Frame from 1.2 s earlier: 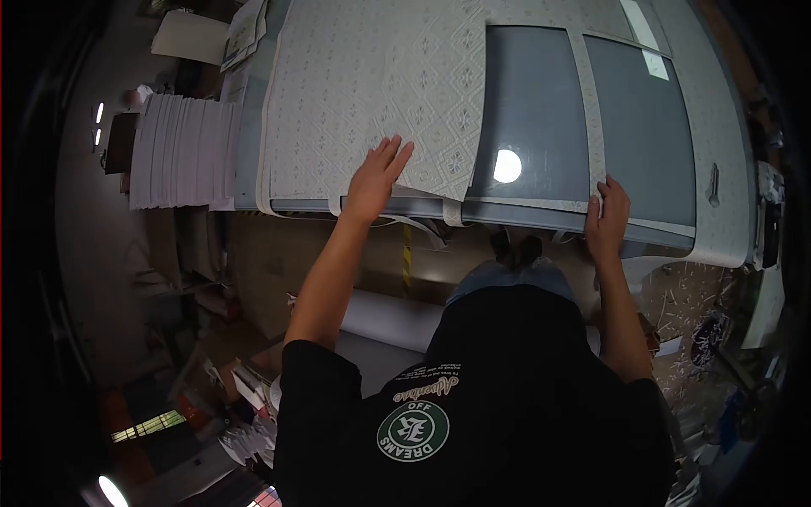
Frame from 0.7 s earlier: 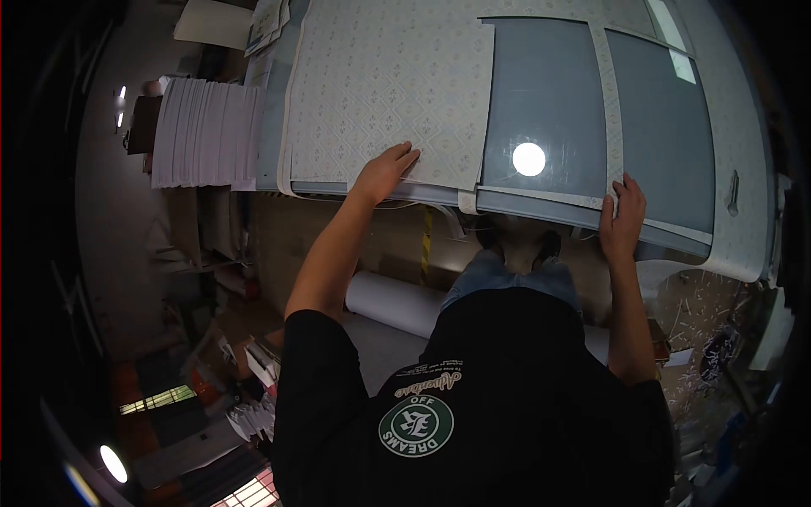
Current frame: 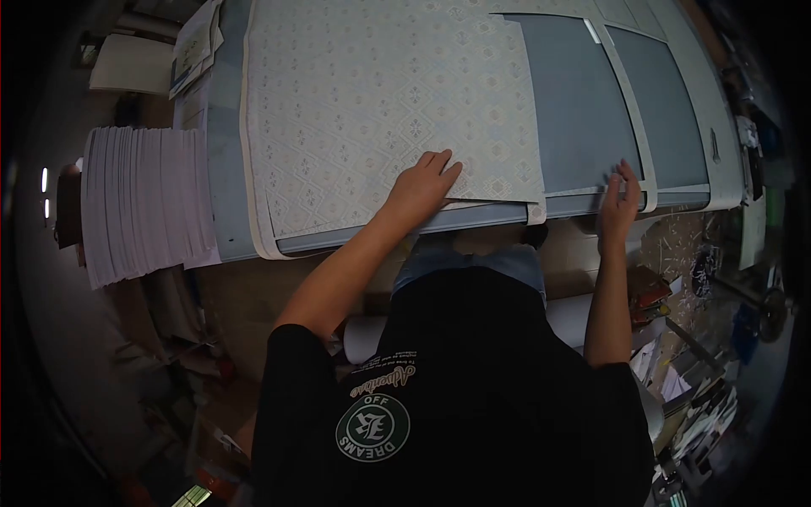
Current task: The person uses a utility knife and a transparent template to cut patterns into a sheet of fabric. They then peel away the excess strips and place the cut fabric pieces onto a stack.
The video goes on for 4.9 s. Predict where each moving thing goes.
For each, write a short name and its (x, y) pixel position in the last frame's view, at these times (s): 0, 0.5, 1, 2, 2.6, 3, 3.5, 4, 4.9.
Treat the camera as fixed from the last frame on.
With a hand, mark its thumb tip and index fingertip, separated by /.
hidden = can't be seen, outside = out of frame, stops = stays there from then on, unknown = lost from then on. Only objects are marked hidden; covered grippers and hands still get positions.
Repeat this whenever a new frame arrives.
bunch of cut patterned fabric pieces: (469, 112) (467, 104) (308, 142) (285, 130) (386, 154) (375, 125) (393, 144) (382, 149) (342, 191)
left hand: (443, 196)/(458, 165) (448, 178)/(462, 154) (298, 213)/(309, 190) (253, 199)/(242, 154) (298, 123)/(281, 116) (260, 153)/(268, 136) (285, 155)/(278, 144) (269, 176)/(253, 161) (222, 300)/(197, 276)
right hand: (614, 177)/(620, 164) (562, 170)/(565, 154) (555, 166)/(559, 156) (443, 185)/(440, 163) (428, 167)/(431, 149) (477, 142)/(484, 119) (508, 137)/(522, 118) (515, 174)/(526, 154) (381, 303)/(381, 258)

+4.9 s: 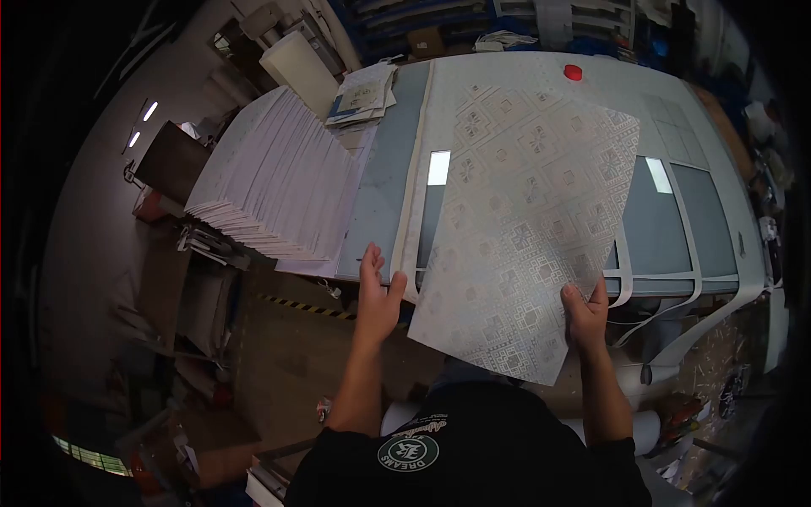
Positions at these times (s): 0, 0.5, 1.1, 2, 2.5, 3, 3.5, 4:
bunch of cut patterned fabric pieces: (526, 231) (415, 179) (220, 141) (239, 138) stops
narrow excess fabric strip: (517, 194) (517, 194) (517, 194) (517, 194) (517, 194) (517, 194) (535, 206) (532, 192)
left hand: (402, 271)/(373, 246) (344, 269)/(337, 248) (194, 180)/(191, 176) (188, 192)/(162, 196) (454, 272)/(460, 256) (546, 249)/(533, 225) (547, 253)/(534, 233) (539, 244)/(529, 232)
right hand: (565, 290)/(571, 260) (447, 252)/(466, 222) (493, 256)/(500, 237) (507, 270)/(507, 263) (421, 368)/(432, 376) (631, 462)/(638, 471) (699, 342)/(710, 328) (696, 249)/(702, 240)

